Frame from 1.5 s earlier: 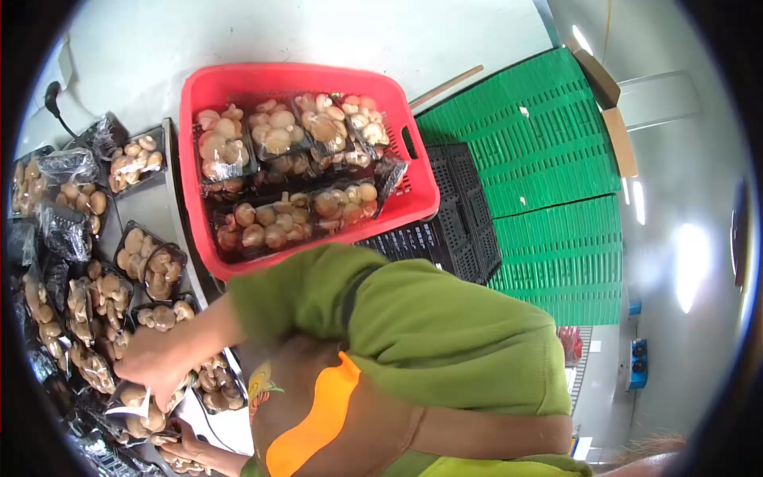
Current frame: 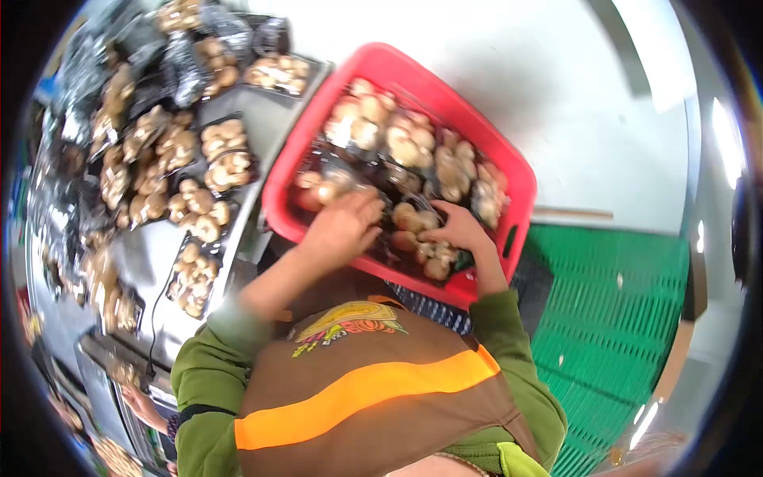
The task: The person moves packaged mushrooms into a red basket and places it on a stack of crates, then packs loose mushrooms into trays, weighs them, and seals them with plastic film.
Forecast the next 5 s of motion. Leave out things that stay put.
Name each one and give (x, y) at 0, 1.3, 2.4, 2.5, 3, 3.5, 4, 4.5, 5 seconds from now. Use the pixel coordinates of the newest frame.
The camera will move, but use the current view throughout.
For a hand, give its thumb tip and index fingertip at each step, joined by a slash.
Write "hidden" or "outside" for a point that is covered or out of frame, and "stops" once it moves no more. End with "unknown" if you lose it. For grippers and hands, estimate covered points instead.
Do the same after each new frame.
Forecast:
wrapped mushroom tray: (423, 238) (415, 219) stops
wrapped mushroom tray: (328, 191) (343, 195) stops
wrapped mushroom tray: (227, 153) (212, 68) (482, 257) (486, 260) (472, 257) (476, 259) (480, 260) stops
wrapped mushroom tray: (200, 211) (183, 232) (423, 216) (430, 219) (445, 231) stops
wrapped mushroom tray: (193, 278) (193, 278) (193, 278) (193, 278) (193, 278) (193, 278) (193, 278) (193, 284) (210, 236)
wrapped mushroom tray: hidden hidden hidden hidden hidden hidden (107, 304) (118, 275) (141, 235)
left hand: (367, 229)/(371, 206) (159, 225)/(176, 226) (429, 181)/(424, 178) (439, 186)/(433, 186) (464, 211)/(455, 204) (457, 210)/(440, 183) (110, 260)/(99, 268) (123, 273)/(109, 276) (103, 258)/(96, 240)
right hand: (424, 237)/(427, 206) (204, 113)/(253, 65) (511, 248)/(510, 244) (514, 251)/(520, 253) (503, 246)/(516, 247) (478, 229)/(499, 215) (277, 188)/(275, 159) (193, 289)/(192, 277) (227, 265)/(216, 194)

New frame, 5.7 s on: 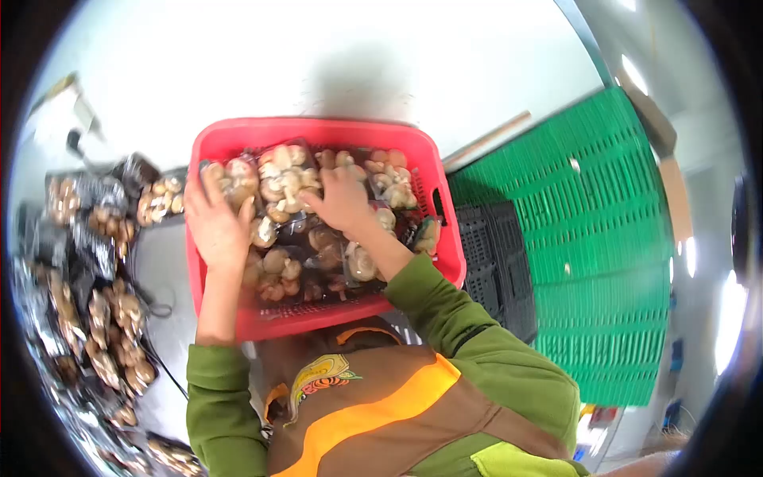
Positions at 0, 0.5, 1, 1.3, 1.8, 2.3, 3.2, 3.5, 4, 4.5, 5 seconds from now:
wrapped mushroom tray: (235, 191) (234, 210) stops
wrapped mushroom tray: hidden outside outside (158, 471) (171, 468) (165, 459) (293, 451) (298, 443) (304, 434) (311, 424) (307, 409)
wrapped mushroom tray: (134, 370) (134, 370) (107, 391) (104, 379) (113, 396) (244, 197) (358, 148) (350, 152) (337, 177) (319, 256) (330, 267)
left hand: (248, 201)/(208, 173) (183, 338)/(152, 325) (170, 467)/outside (169, 457)/(174, 475) (170, 465)/(167, 455) (157, 462)/(153, 449) (275, 436)/(270, 417) (279, 430)/(274, 413) (286, 422)/(280, 404) (296, 415)/(293, 397) (294, 406)/(291, 392)
right hand: (303, 197)/(323, 172) (222, 202)/(222, 172) (127, 430)/(100, 403) (114, 414)/(93, 387) (120, 422)/(118, 412) (273, 246)/(259, 230) (395, 162)/(373, 159) (389, 166)/(366, 165) (394, 193)/(367, 188) (377, 256)/(343, 253) (382, 264)/(349, 254)

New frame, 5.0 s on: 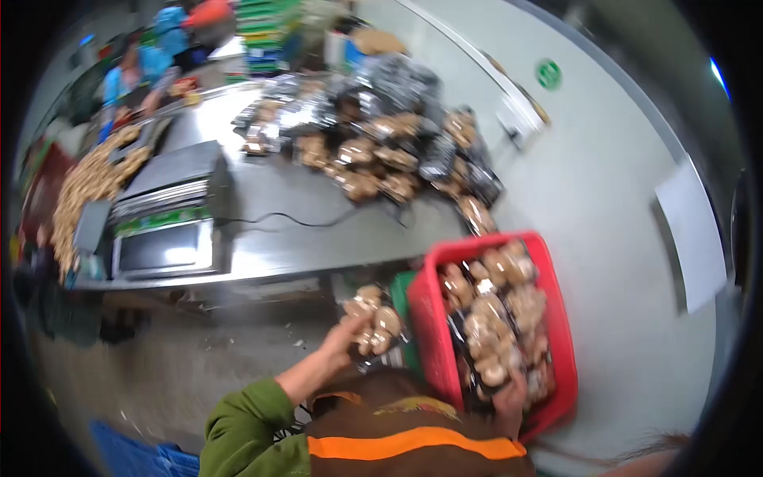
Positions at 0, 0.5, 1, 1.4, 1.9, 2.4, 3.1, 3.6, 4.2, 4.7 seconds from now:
wrapped mushroom tray: (373, 322) (374, 327) (392, 315) (419, 316) (559, 360) (554, 344) (552, 341) stops
wrapped mushroom tray: (491, 340) (558, 357) (556, 345) (554, 343) (553, 363) (552, 381) stops
left hand: (367, 314)/(372, 316) (371, 315)/(379, 319) (386, 305)/(391, 306) (421, 308)/(419, 302) (566, 363)/(563, 343) (538, 376)/(556, 348) (523, 387)/(555, 366) (529, 381)/(553, 362) (413, 210)/(414, 204) (306, 187)/(304, 184)
right hand: (514, 368)/(510, 346) (554, 383)/(554, 372) (553, 359)/(549, 356) (544, 368)/(543, 369) (569, 372)/(587, 366) (552, 389)/(567, 391) (523, 410)/(531, 408) (514, 403)/(533, 398) (470, 190)/(478, 185) (416, 156)/(411, 169)

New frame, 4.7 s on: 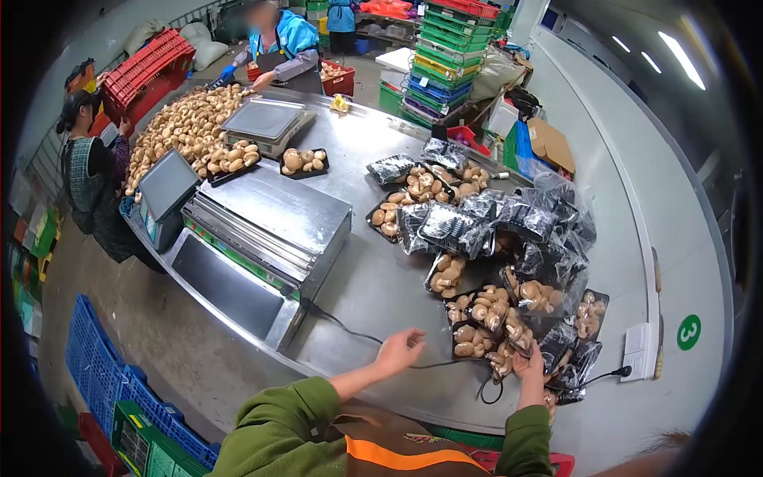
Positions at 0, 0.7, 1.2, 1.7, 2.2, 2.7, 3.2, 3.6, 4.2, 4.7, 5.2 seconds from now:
wrapped mushroom tray: outside outside outside outside outside outside outside outside (488, 414) (435, 370) (438, 381)
wrapped mushroom tray: outside outside outside outside outside hidden outside outside (515, 425) (456, 382) (464, 397)
left hand: (423, 345)/(422, 334) (445, 356)/(444, 348) (518, 434)/(520, 428) outside outside outside outside outside (458, 438)/(447, 437) (409, 383)/(405, 381) (479, 373)/(480, 357)
right hand: (538, 337)/(524, 344) (533, 353)/(525, 354) (533, 476)/(537, 473) outside outside unknown

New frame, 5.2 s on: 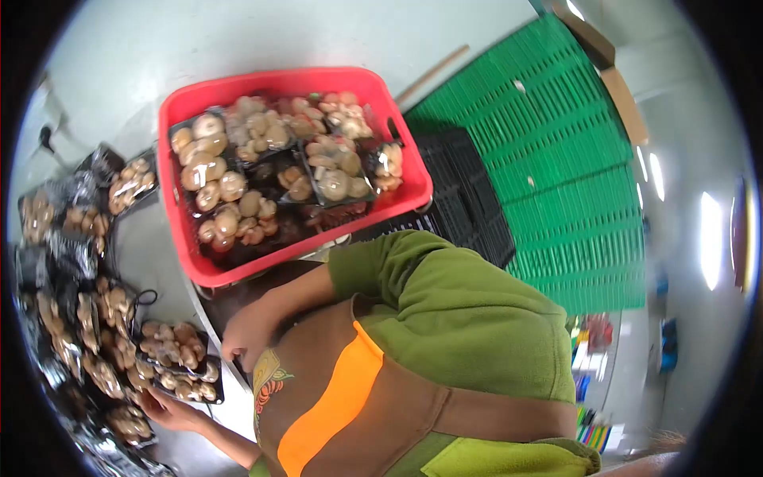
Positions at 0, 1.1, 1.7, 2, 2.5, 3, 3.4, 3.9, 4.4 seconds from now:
wrapped mushroom tray: (337, 169) (325, 169) (360, 182) (356, 209) hidden hidden hidden hidden hidden
left hand: (149, 389)/(140, 391) (223, 210)/(217, 206) (292, 201)/(283, 186) (351, 224)/(346, 217) (473, 372)/(461, 362) (475, 428)/(466, 427) (485, 423)/(479, 422) (482, 378)/(482, 372) (483, 416)/(481, 413)
right hand: (248, 369)/(233, 358) (361, 177)/(353, 167) (358, 216)/(356, 209) (380, 268)/(379, 262) (396, 358)/(389, 355) (472, 420)/(468, 416) (483, 427)/(478, 421) (503, 434)/(499, 431) (491, 452)/(485, 452)

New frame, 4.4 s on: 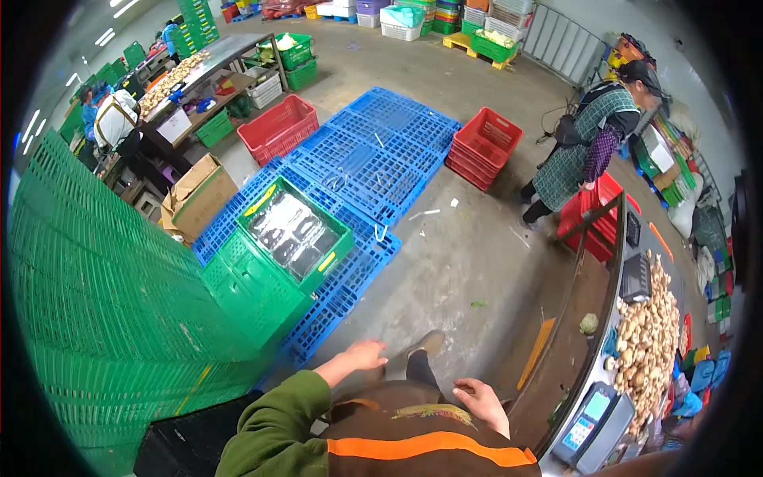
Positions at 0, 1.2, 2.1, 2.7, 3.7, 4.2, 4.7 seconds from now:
left hand: (383, 360)/(382, 348) (381, 270)/(377, 274) (375, 277)/(370, 282) (381, 317)/(375, 318) (399, 270)/(394, 272) (470, 249)/(466, 251) (590, 314)/(589, 312)
right hand: (457, 391)/(459, 382) (481, 281)/(483, 276) (484, 291)/(484, 287) (504, 321)/(503, 315) (518, 305)/(517, 305) (537, 324)/(536, 328) (600, 350)/(599, 355)

